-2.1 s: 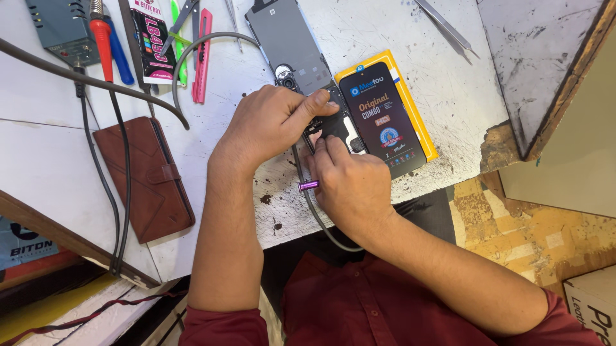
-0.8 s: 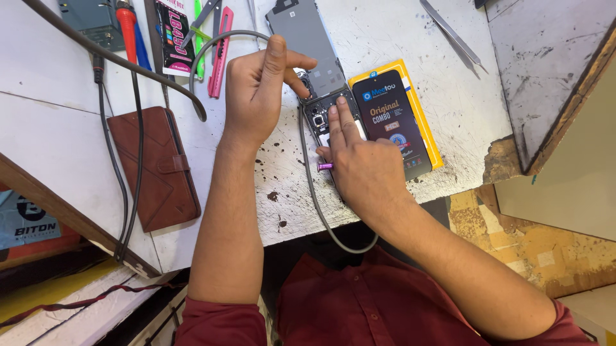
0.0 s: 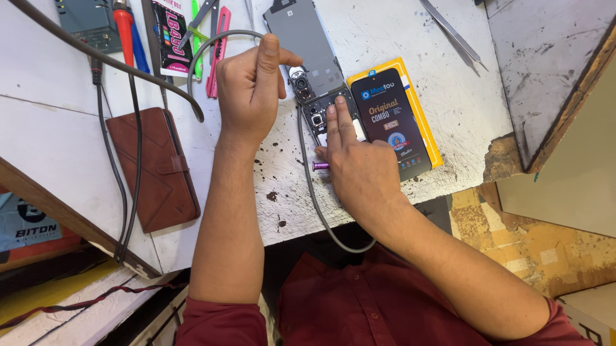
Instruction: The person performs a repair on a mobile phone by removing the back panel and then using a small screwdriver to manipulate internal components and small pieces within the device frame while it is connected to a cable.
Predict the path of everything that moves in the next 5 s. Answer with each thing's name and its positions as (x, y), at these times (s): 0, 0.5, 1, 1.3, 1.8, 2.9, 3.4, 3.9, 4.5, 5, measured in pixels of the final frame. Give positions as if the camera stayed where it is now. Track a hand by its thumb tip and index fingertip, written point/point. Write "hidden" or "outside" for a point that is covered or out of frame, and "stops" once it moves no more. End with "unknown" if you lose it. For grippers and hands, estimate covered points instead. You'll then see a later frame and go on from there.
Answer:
purple precision screwdriver: (323, 166) (322, 166) (449, 76) (423, 97) (365, 83) (346, 95) (308, 99) (333, 87) (337, 88) (340, 99)
left hand: (269, 39)/(298, 64) (274, 38)/(300, 63) (311, 64)/(309, 72) (320, 88)/(321, 78) (307, 73)/(305, 66) (301, 119)/(300, 114) (308, 125)/(300, 119) (300, 126)/(298, 122) stops
right hand: (321, 148)/(335, 108) (322, 149)/(336, 107) (407, 79)/(400, 100) (444, 71)/(410, 99) (353, 99)/(394, 58) (336, 104)/(363, 68) (315, 109)/(317, 95) (331, 101)/(345, 80) (336, 101)/(349, 80) (337, 113)/(352, 94)

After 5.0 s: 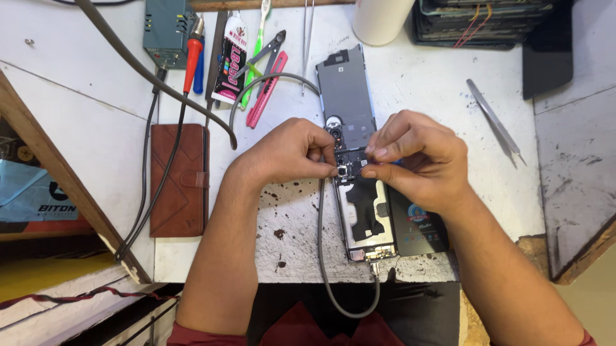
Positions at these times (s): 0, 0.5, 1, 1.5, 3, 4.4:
purple precision screwdriver: (371, 161) (362, 163) (353, 162) (351, 157) (362, 163) (361, 168)
right hand: (365, 172)/(383, 160) (363, 172)/(377, 159) (362, 171)/(364, 150) (356, 170)/(357, 147) (364, 171)/(376, 156) (362, 174)/(373, 164)

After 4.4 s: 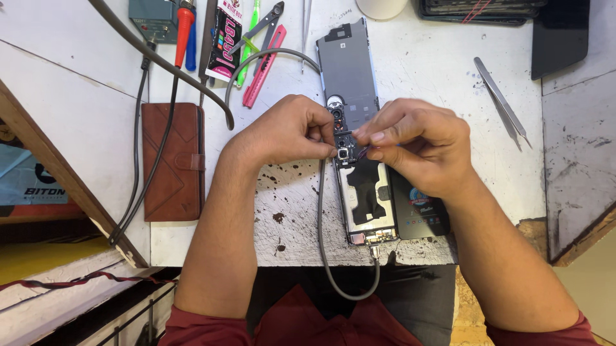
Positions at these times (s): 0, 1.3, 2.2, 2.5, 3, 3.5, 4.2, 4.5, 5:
right hand: (367, 155)/(379, 145) (371, 147)/(377, 137) (372, 147)/(383, 136) (372, 148)/(381, 136) (372, 147)/(385, 135) (371, 146)/(385, 131) (373, 152)/(388, 141) (374, 153)/(389, 146) (372, 161)/(388, 154)

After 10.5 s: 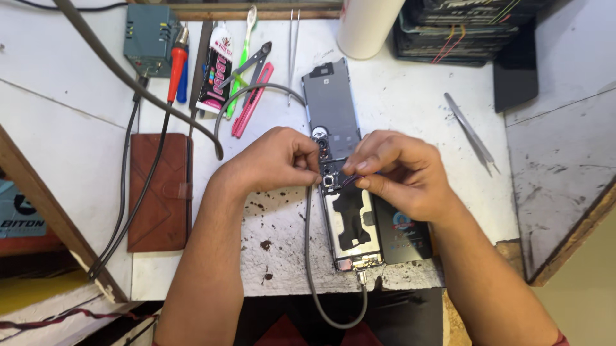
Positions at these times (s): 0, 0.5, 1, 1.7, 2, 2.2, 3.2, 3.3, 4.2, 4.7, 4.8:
purple precision screwdriver: (352, 178) (356, 174) (353, 174) (351, 169) (351, 166) (352, 163) (353, 166) (356, 162) stops
right hand: (357, 184)/(367, 177) (359, 183)/(369, 171) (359, 180)/(367, 169) (359, 171)/(363, 156) (357, 170)/(361, 152) (358, 168)/(362, 150) (357, 170)/(368, 151) (356, 170)/(370, 153) (356, 167)/(367, 148) (354, 172)/(376, 152) (352, 169)/(370, 148)

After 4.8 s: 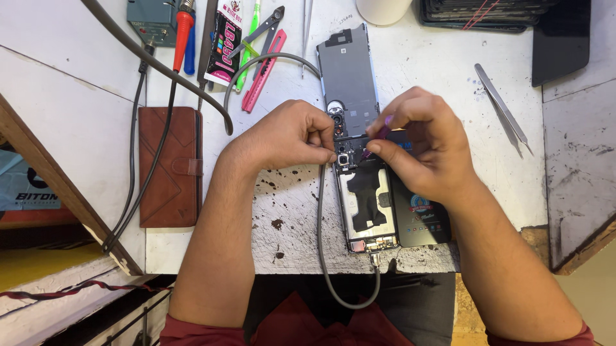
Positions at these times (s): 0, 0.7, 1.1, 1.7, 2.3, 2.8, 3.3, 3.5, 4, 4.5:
purple precision screwdriver: (379, 136) (381, 133) (375, 142) (368, 143) (446, 124) (389, 291) (429, 344) outside (457, 332) (485, 299)
wooden drawer: hidden hidden hidden hidden hidden (285, 229) (286, 288) stops
left hand: (328, 162)/(325, 157) (328, 161)/(325, 157) (327, 162)/(325, 158) (324, 162)/(322, 159) (302, 299)/(292, 273) (291, 257)/(276, 234) outside outside outside (306, 278)/(303, 276)
right hand: (371, 148)/(394, 124) (365, 148)/(391, 119) (364, 154)/(395, 123) (357, 160)/(385, 125) (408, 135)/(495, 119) (376, 301)/(370, 288) outside/(398, 343) outside (424, 327)/(424, 323) (467, 304)/(449, 303)

